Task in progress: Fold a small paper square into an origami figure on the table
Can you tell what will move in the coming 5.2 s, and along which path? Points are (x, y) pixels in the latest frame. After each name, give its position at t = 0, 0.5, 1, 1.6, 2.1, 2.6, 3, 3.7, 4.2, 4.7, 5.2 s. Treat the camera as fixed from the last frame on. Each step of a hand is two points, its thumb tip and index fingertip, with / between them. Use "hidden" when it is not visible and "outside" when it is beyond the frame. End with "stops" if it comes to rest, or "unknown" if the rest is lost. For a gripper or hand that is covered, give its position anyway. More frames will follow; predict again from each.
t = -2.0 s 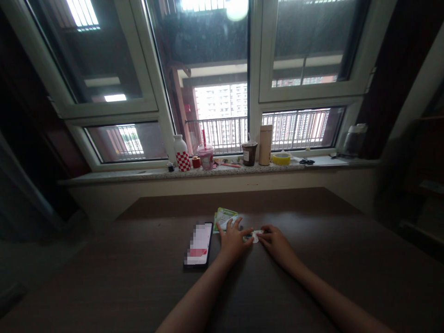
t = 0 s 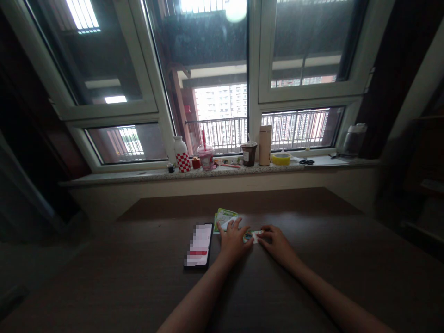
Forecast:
left hand: (254, 239)/(251, 228) (256, 240)/(256, 234) stops
right hand: (259, 239)/(256, 237) (259, 238)/(256, 236) (260, 238)/(256, 236) (262, 237)/(260, 238) (263, 235)/(261, 237) (267, 231)/(266, 232) (268, 231)/(266, 230) (263, 234)/(264, 235) (261, 239)/(265, 234) (261, 237)/(263, 233) (263, 238)/(262, 237)

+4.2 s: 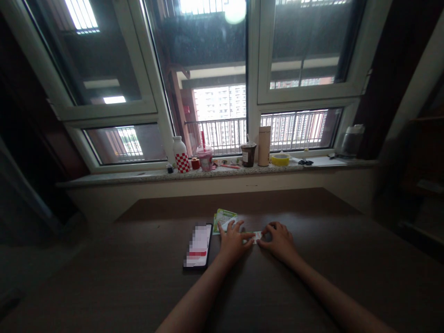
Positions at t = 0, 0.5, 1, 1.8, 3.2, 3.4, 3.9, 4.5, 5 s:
right hand: (260, 240)/(264, 235) (260, 238)/(262, 233) (262, 239)/(261, 238) (266, 232)/(263, 230) (260, 238)/(264, 231) (259, 241)/(264, 231) (263, 232)/(262, 234) (266, 229)/(265, 231) (266, 229)/(266, 231)

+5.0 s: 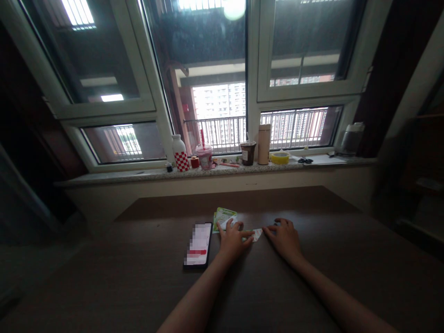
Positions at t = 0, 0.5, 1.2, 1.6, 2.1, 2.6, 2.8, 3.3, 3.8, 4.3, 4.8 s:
left hand: (253, 238)/(254, 233) (254, 238)/(254, 233) (254, 239)/(254, 233) (254, 239)/(254, 233) (254, 238)/(254, 233) (254, 239)/(254, 233) (254, 238)/(254, 233) (255, 240)/(254, 233) (256, 242)/(254, 234) (254, 236)/(252, 234) (246, 230)/(246, 220)
right hand: (266, 227)/(266, 229) (263, 230)/(264, 229) (260, 235)/(264, 229) (259, 239)/(264, 228) (264, 235)/(262, 235) (264, 233)/(262, 232) (267, 231)/(264, 229) (268, 231)/(265, 227) (261, 236)/(255, 232) (261, 236)/(257, 232) (264, 231)/(260, 231)

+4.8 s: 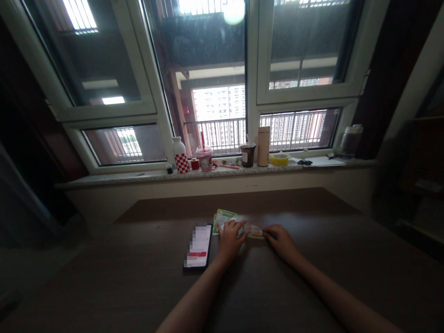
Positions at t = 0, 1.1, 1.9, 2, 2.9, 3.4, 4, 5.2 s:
left hand: (247, 232)/(246, 222) (250, 238)/(250, 236) (255, 246)/(259, 239) (255, 245)/(259, 236) (258, 245)/(256, 237) (254, 241)/(255, 236) (253, 241)/(256, 236) (257, 244)/(258, 236)
right hand: (264, 233)/(260, 233) (262, 237)/(259, 238) (262, 237)/(258, 235) (262, 237)/(258, 235) (259, 241)/(258, 236) (262, 241)/(259, 234) (264, 232)/(264, 229) (265, 233)/(261, 232)

